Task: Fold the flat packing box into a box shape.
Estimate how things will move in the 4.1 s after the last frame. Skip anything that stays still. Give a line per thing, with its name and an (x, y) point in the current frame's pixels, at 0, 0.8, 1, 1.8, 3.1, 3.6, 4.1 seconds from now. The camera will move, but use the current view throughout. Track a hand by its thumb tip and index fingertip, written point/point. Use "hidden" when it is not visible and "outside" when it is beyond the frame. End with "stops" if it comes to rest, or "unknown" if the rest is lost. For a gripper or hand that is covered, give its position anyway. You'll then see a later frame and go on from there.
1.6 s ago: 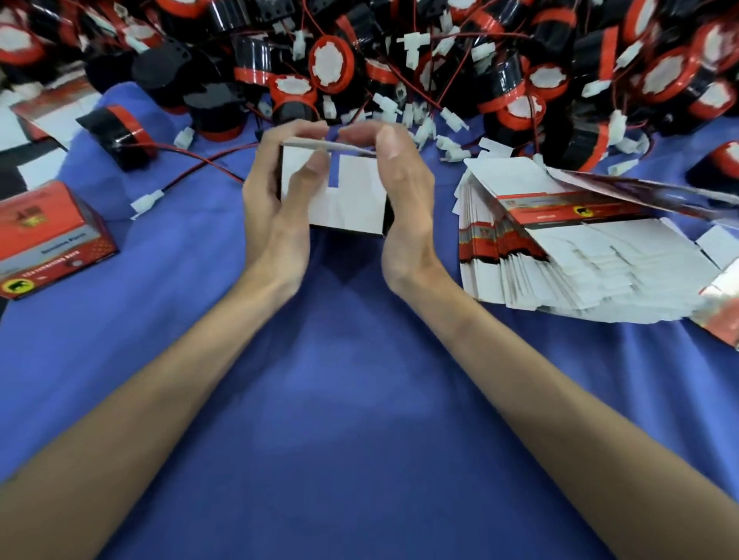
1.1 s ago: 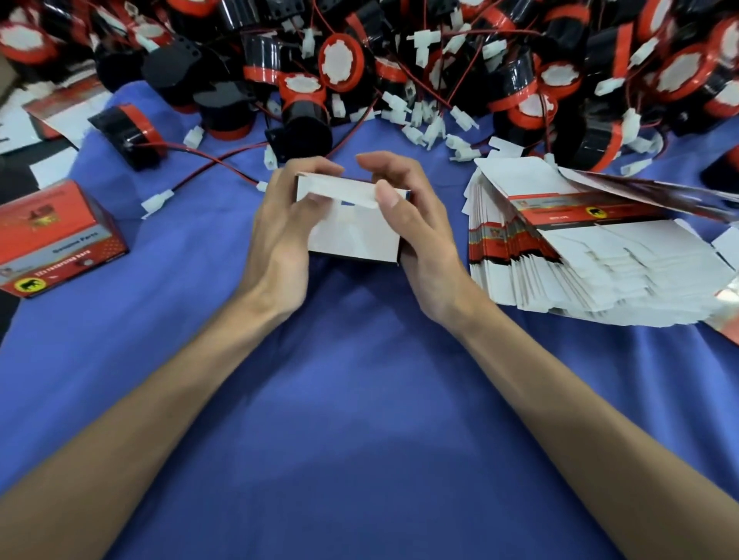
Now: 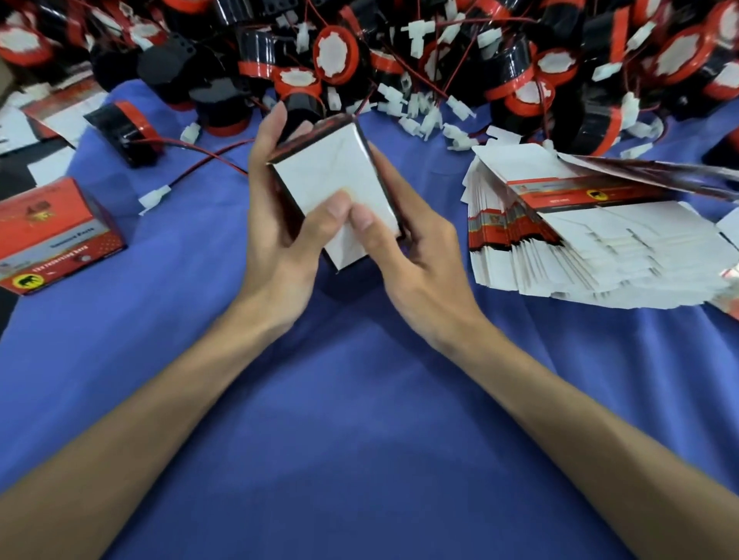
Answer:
red and white packing box: (335, 191) (339, 202) (329, 206) (354, 190) (343, 221) (334, 211) (319, 202)
left hand: (343, 190)/(286, 122) (345, 203)/(312, 146) (347, 211)/(316, 150) (348, 187)/(300, 122) (271, 190)/(297, 151) (268, 181)/(292, 168) (275, 187)/(282, 167)
right hand: (361, 202)/(372, 147) (362, 207)/(387, 128) (359, 211)/(371, 139) (338, 249)/(355, 177) (406, 213)/(382, 204) (390, 203)/(376, 202) (392, 182)/(367, 171)

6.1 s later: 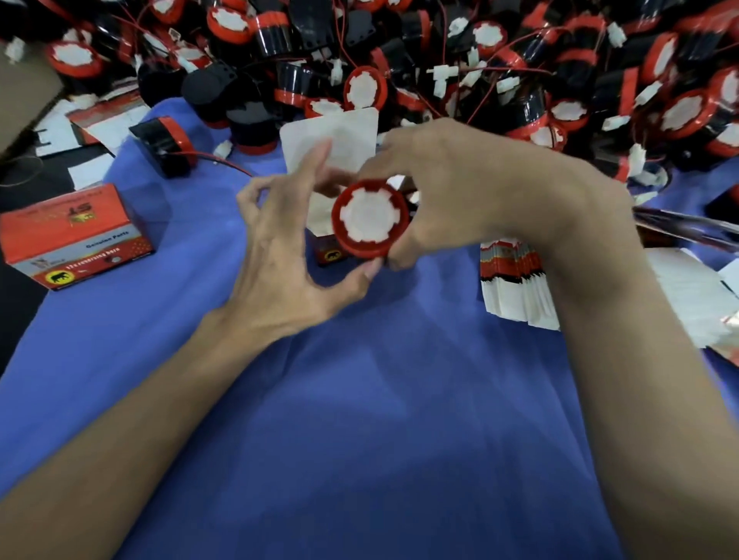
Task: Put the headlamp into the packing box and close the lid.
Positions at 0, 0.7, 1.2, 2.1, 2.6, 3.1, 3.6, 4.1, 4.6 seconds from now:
red and white packing box: (327, 219) (327, 219) (358, 231) (359, 231) (352, 226) (355, 227) (359, 226) (359, 227) (352, 231)
black and red headlamp: (369, 217) (311, 190) (352, 187) (363, 204) (354, 199) (359, 199) (360, 184) (354, 192) (349, 207)
left hand: (377, 247)/(333, 142) (362, 206)/(296, 149) (370, 229)/(324, 172) (352, 227)/(325, 157) (342, 208)/(328, 170) (338, 205)/(328, 175) (376, 177)/(352, 160) (377, 188)/(345, 176) (352, 201)/(318, 153)
right hand: (401, 298)/(368, 242) (284, 175)/(295, 173) (338, 185)/(354, 170) (360, 205)/(353, 175) (405, 185)/(393, 167) (396, 163)/(377, 166) (399, 180)/(397, 186) (399, 186)/(386, 211) (383, 204)/(366, 192)

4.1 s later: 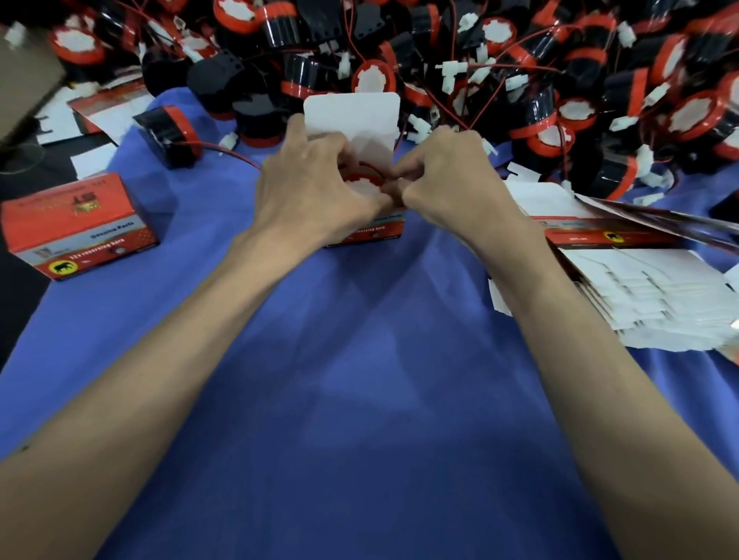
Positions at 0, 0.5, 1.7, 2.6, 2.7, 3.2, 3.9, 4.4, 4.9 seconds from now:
red and white packing box: (367, 223) (361, 226) (351, 234) (366, 234) (368, 238) (364, 252) (359, 254) (361, 250) (353, 235)
black and red headlamp: (364, 187) (358, 202) (365, 250) stops
left hand: (386, 183)/(353, 171) (361, 196)/(327, 147) (344, 184)/(368, 166) (352, 200)/(341, 175) (349, 180)/(346, 176) (341, 167)/(337, 146) (345, 165)/(344, 171) (350, 172)/(349, 144) (354, 199)/(339, 161)
right hand: (408, 182)/(395, 207) (391, 200)/(374, 187) (383, 204)/(394, 195) (413, 161)/(371, 179) (420, 165)/(382, 166) (384, 179)/(390, 157) (375, 178)/(377, 170) (395, 186)/(397, 173) (362, 209)/(360, 174)

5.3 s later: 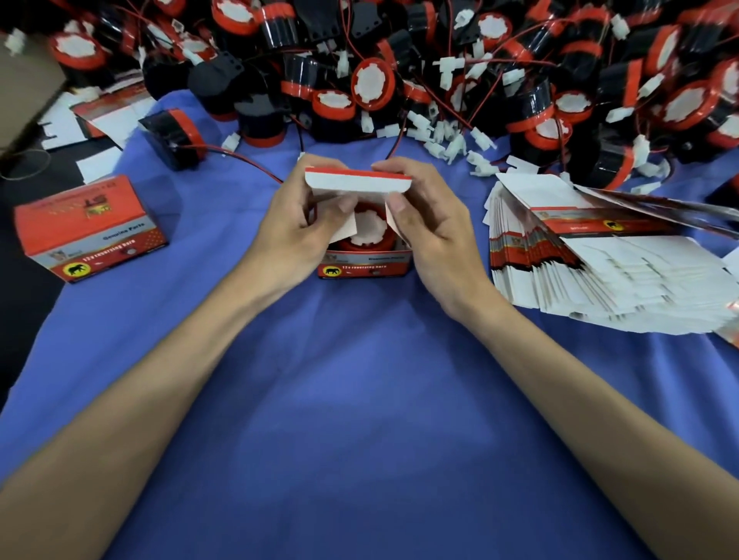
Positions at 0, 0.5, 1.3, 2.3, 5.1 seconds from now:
red and white packing box: (363, 231) (360, 239) (361, 245) (359, 245) (366, 218)
left hand: (355, 195)/(351, 177) (335, 223)/(371, 194) (367, 226)/(375, 189) (364, 240)/(372, 208) (349, 216)/(348, 208)
right hand: (387, 194)/(372, 173) (370, 225)/(369, 199) (376, 227)/(364, 192) (379, 239)/(366, 207) (394, 224)/(383, 202)

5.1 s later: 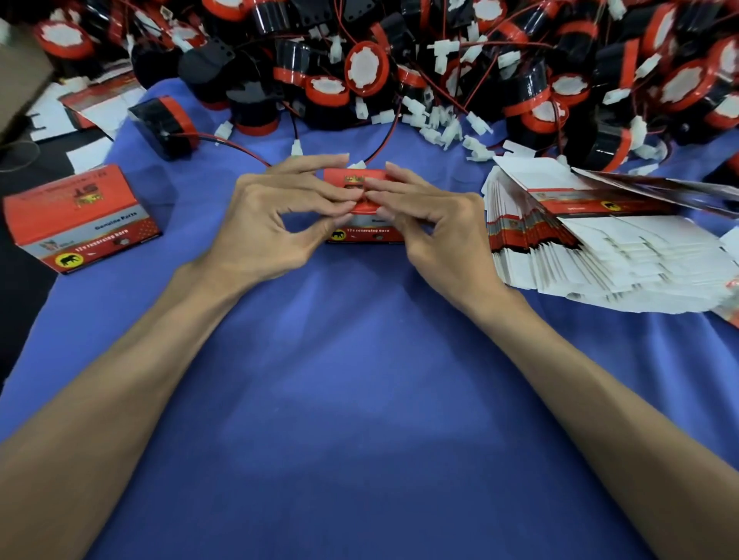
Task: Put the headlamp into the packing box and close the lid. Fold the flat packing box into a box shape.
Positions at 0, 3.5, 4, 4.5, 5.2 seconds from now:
red and white packing box: (363, 208) (136, 191) stops
red and white packing box: (593, 204) hidden (361, 149) (391, 173) (385, 138)

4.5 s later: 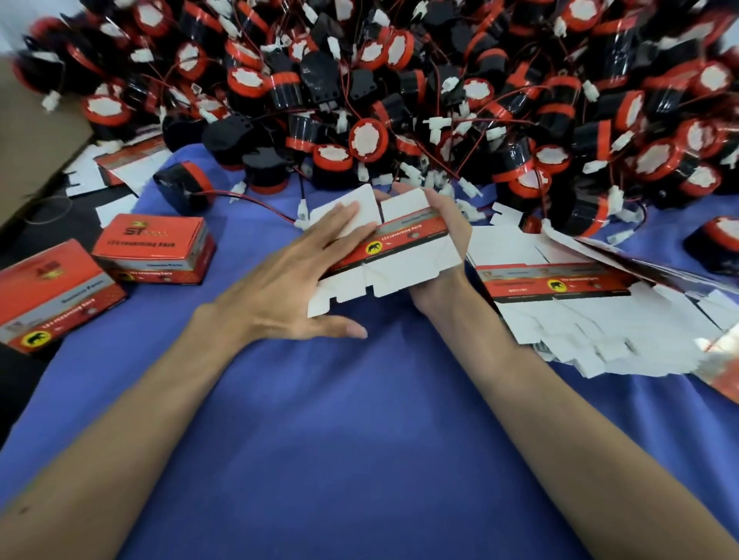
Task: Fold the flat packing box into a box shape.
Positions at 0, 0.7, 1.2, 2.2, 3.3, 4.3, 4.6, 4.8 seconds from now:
red and white packing box: (381, 245) (376, 216) (350, 211) (346, 198) (356, 206) (320, 224) stops
left hand: (372, 329)/(370, 218) (373, 284)/(362, 201) (328, 245)/(339, 258) (303, 246)/(324, 181) (346, 248)/(259, 143) (271, 194)/(240, 140) (269, 188)/(250, 146) (270, 185)/(227, 150)
right hand: (416, 195)/(391, 194) (397, 172)/(367, 165) (311, 233)/(375, 152) (334, 217)/(388, 134) (378, 213)/(357, 176) (360, 166)/(342, 145) (360, 170)/(345, 151) (354, 177)/(371, 148)

